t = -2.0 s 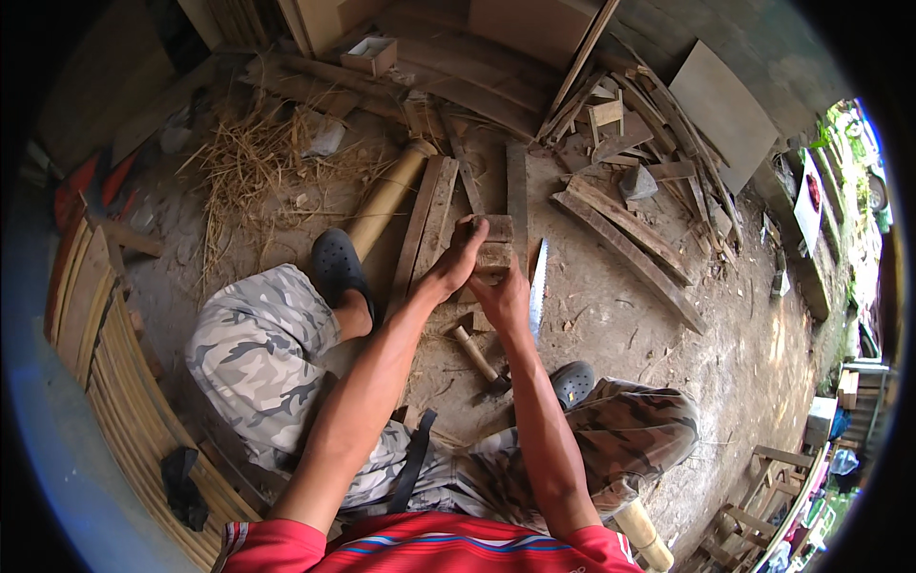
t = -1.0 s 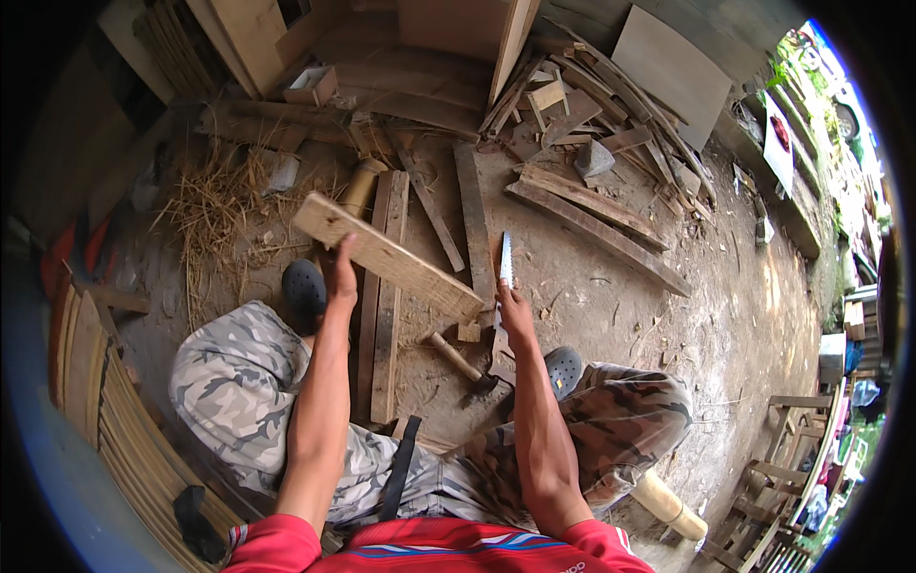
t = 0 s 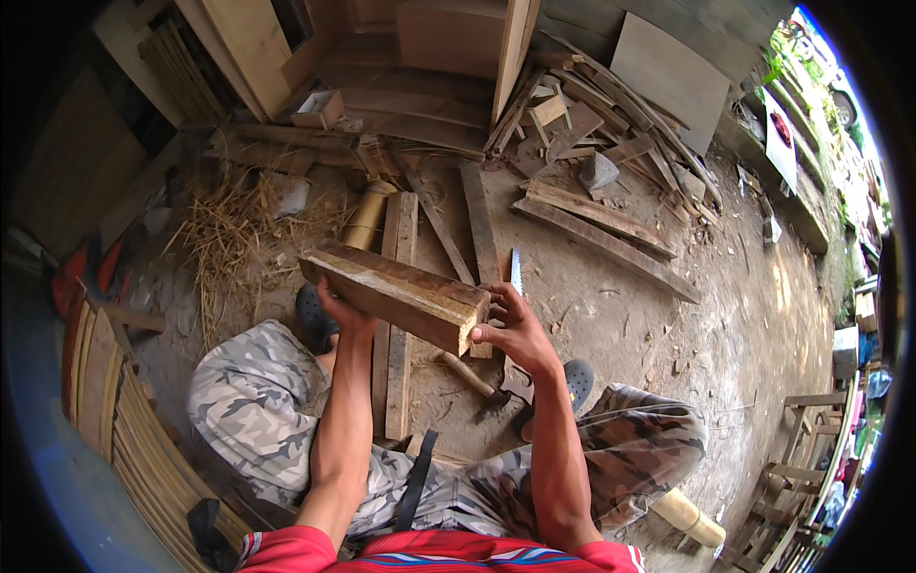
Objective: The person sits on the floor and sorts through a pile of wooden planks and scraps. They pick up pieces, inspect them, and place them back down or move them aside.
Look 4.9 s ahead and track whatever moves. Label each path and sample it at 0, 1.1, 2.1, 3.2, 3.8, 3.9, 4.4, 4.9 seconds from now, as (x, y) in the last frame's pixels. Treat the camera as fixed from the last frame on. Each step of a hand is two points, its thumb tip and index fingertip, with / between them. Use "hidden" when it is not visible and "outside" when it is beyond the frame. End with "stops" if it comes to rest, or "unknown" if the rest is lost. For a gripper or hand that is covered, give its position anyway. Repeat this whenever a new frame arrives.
short light wooden block: (396, 295) (386, 300) (433, 360) (423, 372) (432, 377) stops
left hand: (320, 277)/(343, 254) (331, 270)/(352, 257) (444, 360)/(403, 341) (436, 375)/(398, 342) (456, 362)/(432, 316) (462, 354)/(441, 306) (511, 350)/(486, 294) (510, 352)/(481, 302)
right hand: (470, 334)/(480, 288) (482, 332)/(482, 315) (422, 405)/(435, 400) (465, 411)/(479, 404) (529, 346)/(534, 355) (540, 338)/(540, 344) (559, 287)/(565, 299) (571, 253)/(579, 233)

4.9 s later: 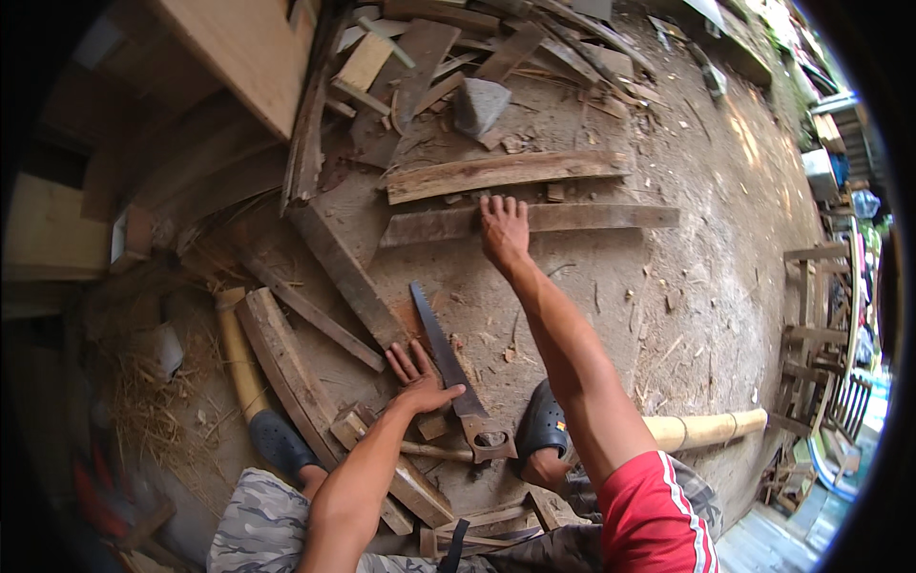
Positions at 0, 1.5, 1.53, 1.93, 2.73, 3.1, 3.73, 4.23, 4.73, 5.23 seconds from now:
long dark beam with split end: (530, 219) (390, 474) (369, 481) (283, 482) (255, 471) (266, 509) (207, 533) (213, 522) (189, 466) (203, 394)
left hand: (467, 391)/(408, 345) (309, 526)/(279, 370) (335, 519)/(286, 386) (176, 440)/(178, 364) (137, 435)/(144, 399) (168, 484)/(156, 435) (205, 516)/(191, 469) (233, 546)/(186, 471) (158, 472)/(154, 420) (151, 451)/(159, 401)
right hand: (488, 232)/(486, 202) (435, 466)/(423, 343) (423, 475)/(397, 356) (394, 394)/(383, 314) (572, 368)/(573, 324) (504, 452)/(495, 405) (346, 498)/(317, 445) (339, 489)/(301, 407) (339, 459)/(305, 383) (368, 385)/(356, 336)

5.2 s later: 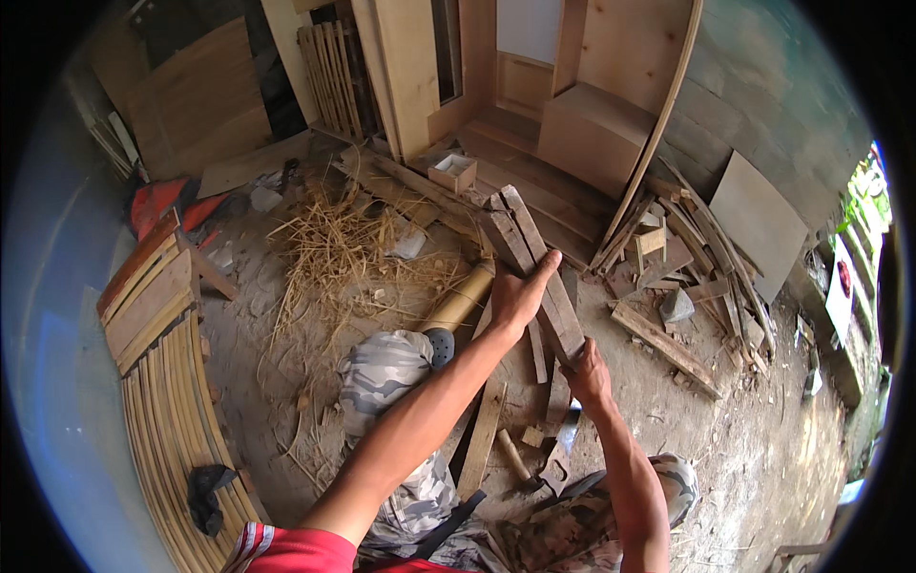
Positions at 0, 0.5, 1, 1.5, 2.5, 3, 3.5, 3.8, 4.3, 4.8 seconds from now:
long dark beam with split end: (538, 278) (572, 303) (590, 309) (591, 337) (585, 350) (580, 352) (558, 339) (561, 364) (526, 346) (511, 363)
left hand: (559, 256)/(532, 252) (534, 234)/(541, 242) (530, 231)/(535, 247) (518, 244)/(520, 268) (554, 313)/(522, 307) (549, 299)/(519, 309) (577, 370)/(565, 345) (543, 333)/(536, 333) (458, 277)/(448, 289) (418, 284)/(425, 298)
right hand: (565, 368)/(586, 341) (589, 394)/(606, 344) (631, 376)/(635, 354) (626, 371)/(620, 388) (615, 379)/(605, 399) (609, 380)/(592, 395) (613, 365)/(611, 381) (603, 358)/(597, 374) (625, 423)/(638, 409) (601, 446)/(629, 404)

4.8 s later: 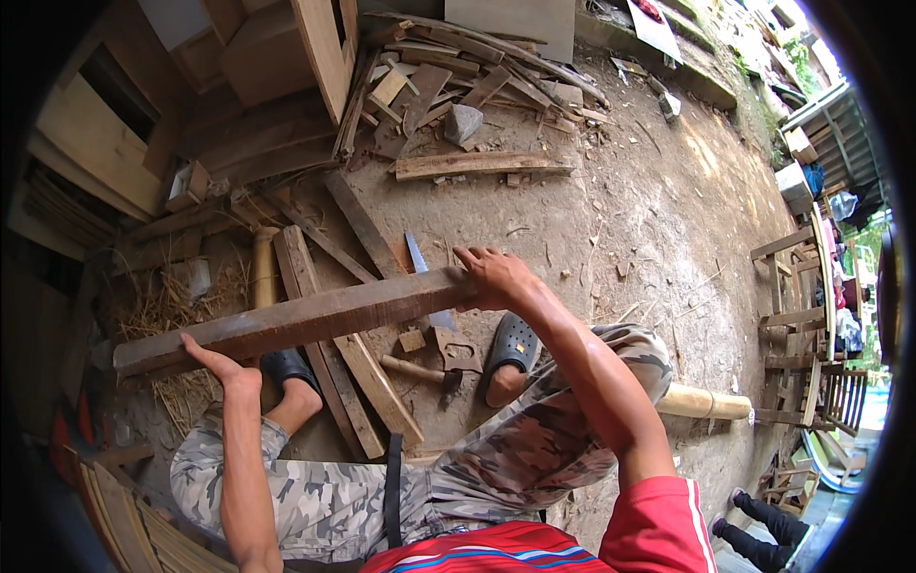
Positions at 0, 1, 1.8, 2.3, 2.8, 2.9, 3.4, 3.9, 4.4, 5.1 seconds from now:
long dark beam with split end: (301, 321) (344, 329) (391, 255) (318, 244) (335, 180) (338, 169) (405, 218) stops
rough weathered wooden plank: (484, 165) (484, 165) (484, 165) (484, 165) (484, 165) (484, 165) (484, 165) (482, 170) (480, 168) (532, 124)
left hand: (181, 335)/(212, 329) (240, 343)/(272, 332) (402, 362)/(364, 336) (406, 372)/(353, 343) (409, 384)/(358, 349) (409, 385)/(357, 352) unknown
right hand: (463, 311)/(459, 250) (420, 355)/(400, 291) (514, 314)/(512, 284) (529, 294)/(529, 267) (532, 251)/(526, 229) (529, 245)/(522, 223) (486, 184)/(486, 171) (454, 178)/(444, 156) (446, 172)/(442, 157) (525, 137)/(546, 101)

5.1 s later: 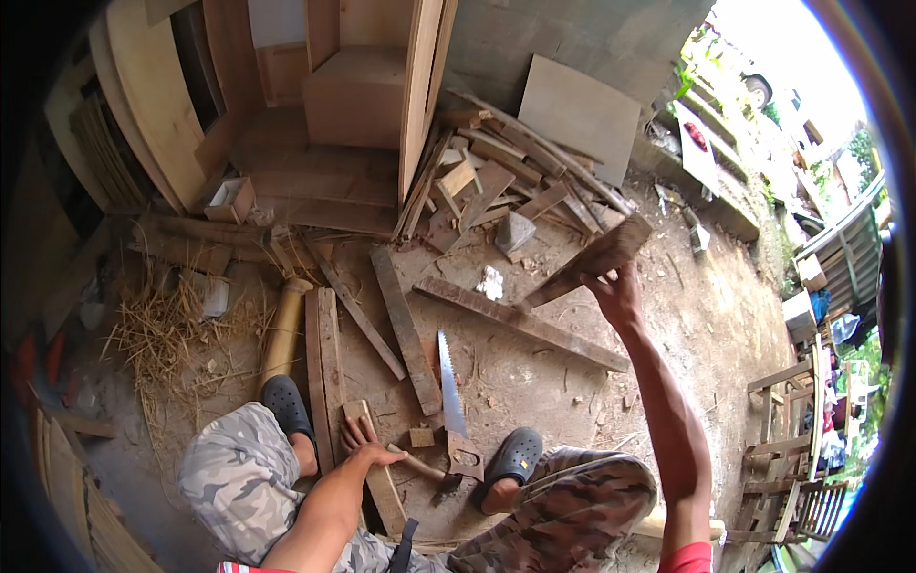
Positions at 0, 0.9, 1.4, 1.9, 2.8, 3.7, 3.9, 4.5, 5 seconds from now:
rough weathered wooden plank: (590, 264) (517, 336) (463, 333) (464, 335) (467, 352) (483, 355) (484, 354) (471, 345) (474, 335)
left hand: (407, 456)/(360, 418) (378, 351)/(394, 347) (336, 350)/(350, 343) (337, 351)/(350, 345) (375, 353)/(372, 356) (380, 355)/(385, 352) (381, 354)/(385, 350) (371, 346)/(374, 343) (364, 346)/(375, 348)
right hand: (584, 278)/(610, 246) (653, 339)/(633, 321) (622, 320)/(626, 317) (589, 324)/(632, 296) (520, 367)/(509, 353) (520, 364)/(519, 362) (517, 365)/(519, 356) (508, 371)/(508, 356) (517, 355)/(507, 340)

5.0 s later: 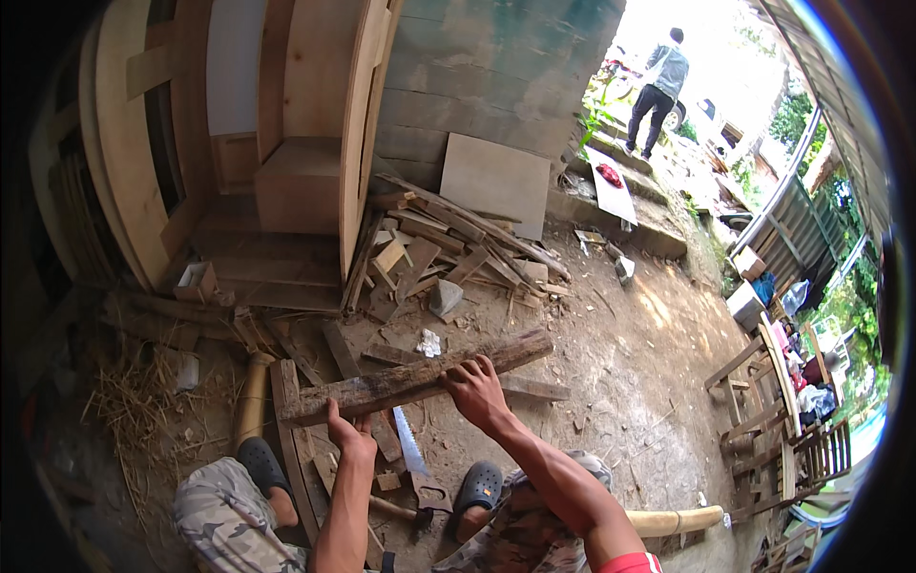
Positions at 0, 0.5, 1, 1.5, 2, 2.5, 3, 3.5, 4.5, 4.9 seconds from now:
rough weathered wooden plank: (418, 380) (408, 376) (407, 377) (405, 380) (377, 378) (375, 390) (365, 403) (376, 404) (402, 379) (389, 394)
left hand: (328, 398)/(337, 402) (323, 395)/(330, 395) (322, 392)/(328, 389) (321, 390)/(324, 387) (296, 384)/(304, 378) (271, 381)/(286, 374) (288, 382)/(300, 367) (283, 384)/(291, 389) (302, 408)/(326, 400) (286, 413)/(310, 404)
right hand: (454, 388)/(443, 377) (459, 378)/(454, 368) (460, 381)/(457, 378) (465, 375)/(468, 372) (486, 397)/(497, 347) (485, 418)/(498, 373) (475, 427)/(486, 398) (479, 422)/(492, 371) (490, 356)/(496, 337) (496, 336)/(488, 325)

